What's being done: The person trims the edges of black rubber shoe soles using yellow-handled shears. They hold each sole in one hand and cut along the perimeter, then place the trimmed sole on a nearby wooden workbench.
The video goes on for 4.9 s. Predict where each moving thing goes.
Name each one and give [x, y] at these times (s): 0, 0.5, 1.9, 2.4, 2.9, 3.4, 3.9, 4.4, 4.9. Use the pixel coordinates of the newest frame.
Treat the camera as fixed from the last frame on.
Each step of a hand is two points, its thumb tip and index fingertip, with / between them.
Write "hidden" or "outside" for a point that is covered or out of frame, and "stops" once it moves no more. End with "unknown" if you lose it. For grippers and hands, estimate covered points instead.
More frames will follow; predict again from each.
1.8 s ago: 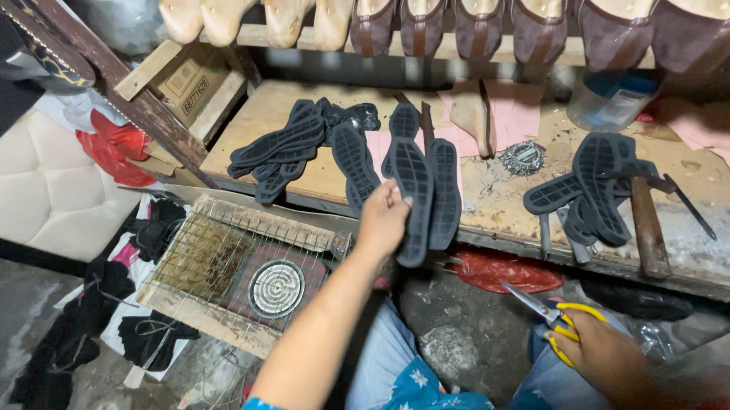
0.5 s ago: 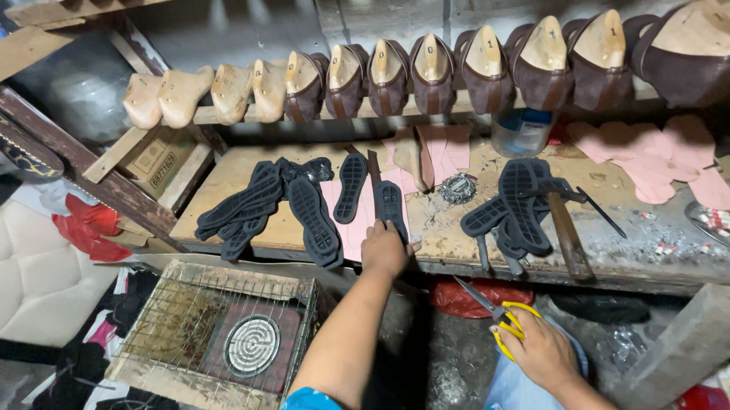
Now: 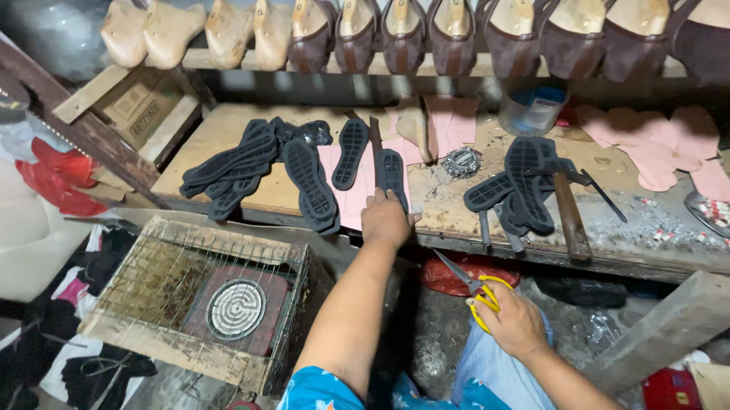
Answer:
yellow-handled shears: [473, 286] [431, 283] [454, 354] [456, 376] [458, 371] [458, 375] [457, 377] [464, 375] [472, 383]
black rubber shoe sole: [391, 179] [384, 184] [301, 335] [315, 328] [321, 329] [329, 325] [338, 327] [347, 325] [359, 325]
left hand: [422, 218]/[388, 191] [404, 185]/[383, 174] [358, 310]/[355, 280] [369, 307]/[366, 280] [371, 308]/[368, 281] [373, 308]/[370, 281] [380, 306]/[378, 283] [384, 303]/[382, 283] [392, 300]/[394, 278]
right hand: [472, 299]/[484, 278] [429, 294]/[438, 270] [464, 395]/[448, 354] [473, 402]/[448, 398] [469, 400]/[445, 380] [472, 403]/[449, 387] [454, 397]/[437, 382] [457, 383]/[436, 370] [459, 374]/[440, 379]

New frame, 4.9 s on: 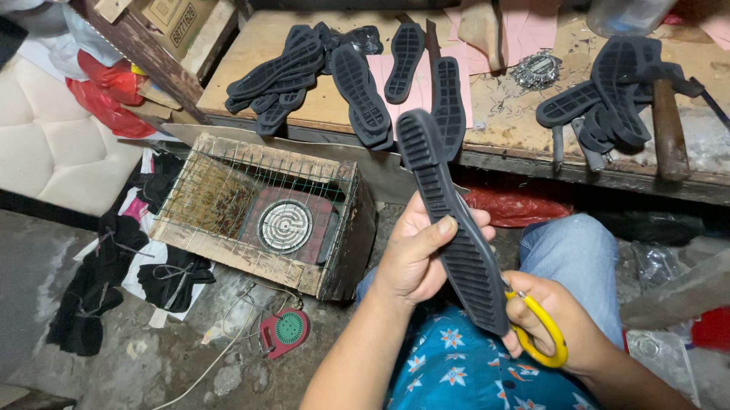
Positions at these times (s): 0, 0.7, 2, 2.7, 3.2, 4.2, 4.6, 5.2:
yellow-handled shears: [522, 310] [471, 230] [495, 238] [481, 246] [494, 295] [503, 280] [511, 286] [515, 293]
black rubber shoe sole: [452, 222] [396, 149] [421, 160] [410, 165] [423, 203] [449, 240] [454, 238] [458, 240]
left hand: [450, 221]/[452, 200] [400, 147]/[394, 133] [424, 154]/[421, 141] [413, 159]/[411, 147] [429, 204]/[425, 185] [438, 212]/[432, 184] [443, 212]/[437, 186] [444, 211]/[440, 185]
right hand: [510, 301]/[485, 305] [538, 365]/[509, 339] [481, 365]/[469, 360] [579, 288]/[562, 297] [498, 267]/[465, 281] [496, 288]/[471, 265] [500, 288]/[477, 269] [494, 289]/[477, 270]

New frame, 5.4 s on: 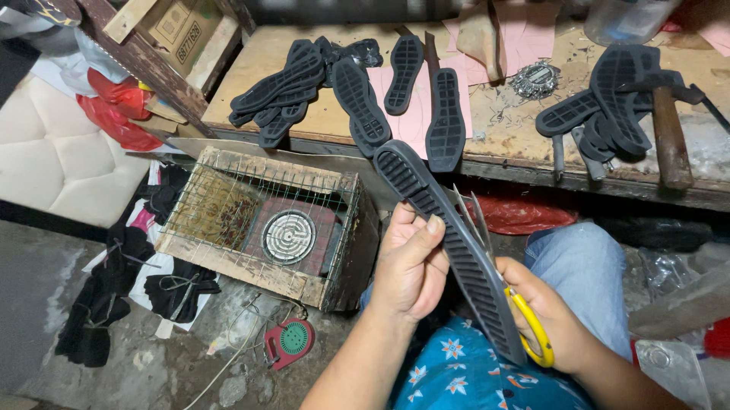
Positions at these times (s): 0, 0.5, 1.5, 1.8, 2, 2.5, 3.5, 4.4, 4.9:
yellow-handled shears: [511, 296] [505, 300] [498, 261] [500, 259] [500, 259] [500, 264] [500, 258] [508, 255] [519, 260]
black rubber shoe sole: [455, 245] [453, 243] [456, 275] [464, 281] [463, 281] [459, 278] [461, 286] [458, 271] [434, 253]
left hand: [438, 221]/[435, 196] [437, 220]/[427, 195] [437, 230]/[435, 205] [446, 239]/[444, 211] [446, 237]/[443, 209] [423, 230]/[431, 209] [433, 238]/[436, 215] [441, 247]/[444, 218] [432, 247]/[437, 220]
right hand: [500, 301]/[476, 275] [492, 308]/[476, 289] [488, 297]/[504, 253] [488, 292]/[503, 252] [487, 294]/[504, 253] [489, 297]/[508, 260] [489, 292]/[506, 254] [492, 294]/[516, 246] [511, 300]/[531, 247]

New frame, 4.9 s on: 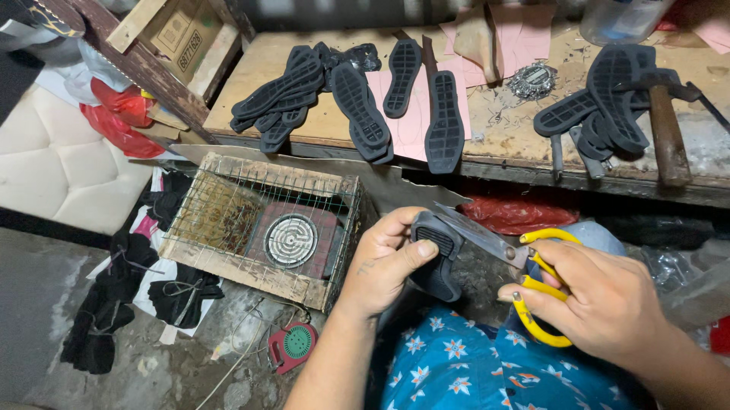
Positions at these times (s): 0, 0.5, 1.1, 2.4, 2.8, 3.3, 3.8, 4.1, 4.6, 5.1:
yellow-handled shears: [519, 259] [528, 265] [534, 271] [523, 256] [518, 258] [524, 257] [520, 266] [526, 265] stops
black rubber shoe sole: [435, 254] [431, 243] [436, 249] [401, 315] [403, 314] [393, 315] [393, 317] [382, 311] [379, 301] [376, 293]
left hand: [432, 248]/[438, 221] [428, 254]/[437, 226] [428, 261]/[443, 234] [391, 216]/[445, 213] [396, 220]/[443, 217] [397, 220]/[445, 227] [404, 221]/[443, 229] [406, 219]/[449, 238] [416, 218]/[451, 236] [428, 226]/[460, 247]
right hand: [512, 298]/[531, 246] [526, 309]/[545, 256] [534, 317]/[553, 262] [518, 299]/[539, 242] [514, 298]/[533, 250] [517, 303]/[539, 244] [512, 306]/[536, 258] [522, 304]/[542, 259] [526, 311]/[542, 262] [533, 311]/[546, 259]

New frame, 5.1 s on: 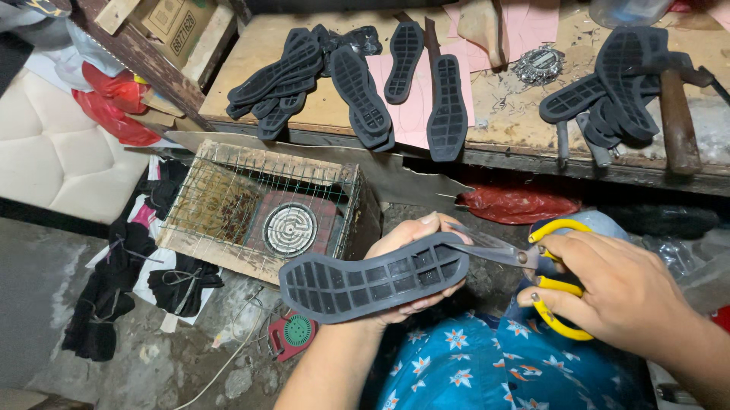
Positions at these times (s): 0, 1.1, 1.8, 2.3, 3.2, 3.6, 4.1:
yellow-handled shears: [530, 259] [537, 259] [526, 234] [493, 279] [488, 312] [494, 322] [500, 318]
black rubber shoe sole: [376, 282] [365, 277] [481, 257] [411, 227] [383, 229] [403, 231] [404, 230]
left hand: [430, 214]/[462, 236] [407, 189]/[443, 207] [495, 298]/[483, 236] [402, 219]/[405, 202] [366, 230]/[373, 210] [403, 238]/[395, 206] [413, 240]/[407, 215]
right hand: [535, 300]/[549, 249] [530, 294]/[542, 250] [521, 263]/[506, 239] [481, 305]/[475, 268] [500, 346]/[481, 309] [508, 342]/[479, 331] [497, 336]/[486, 325]

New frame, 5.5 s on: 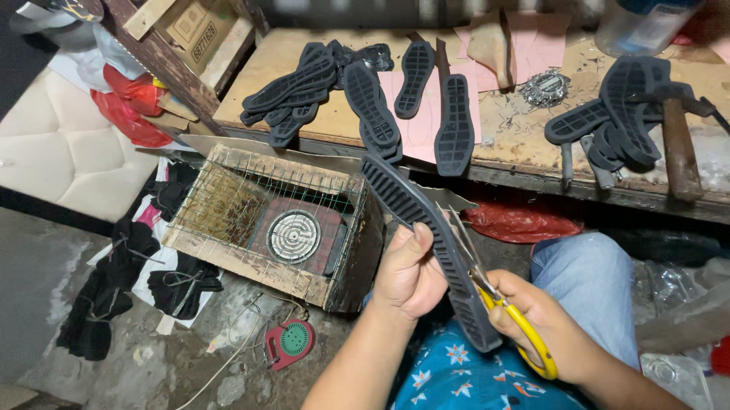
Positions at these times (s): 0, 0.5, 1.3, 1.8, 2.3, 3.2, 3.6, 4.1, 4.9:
yellow-handled shears: [488, 292] [490, 293] [490, 308] [494, 302] [537, 232] [531, 262] stops
black rubber shoe sole: [439, 241] [444, 241] [440, 249] [443, 247] [477, 288] [425, 241] [422, 235] [422, 237] [427, 239]
left hand: [420, 226]/[435, 213] [428, 232]/[444, 221] [422, 239]/[435, 232] [424, 237]/[437, 227] [460, 270]/[459, 255] [373, 220]/[425, 195] [372, 218]/[414, 192] [374, 222]/[412, 195] [381, 223]/[417, 195]
right hand: [489, 312]/[473, 292] [488, 312]/[476, 300] [476, 327]/[474, 308] [488, 326]/[482, 308] [520, 278]/[510, 251] [533, 303]/[548, 247] [533, 306]/[552, 259] [531, 307]/[550, 256] [530, 306]/[545, 253]

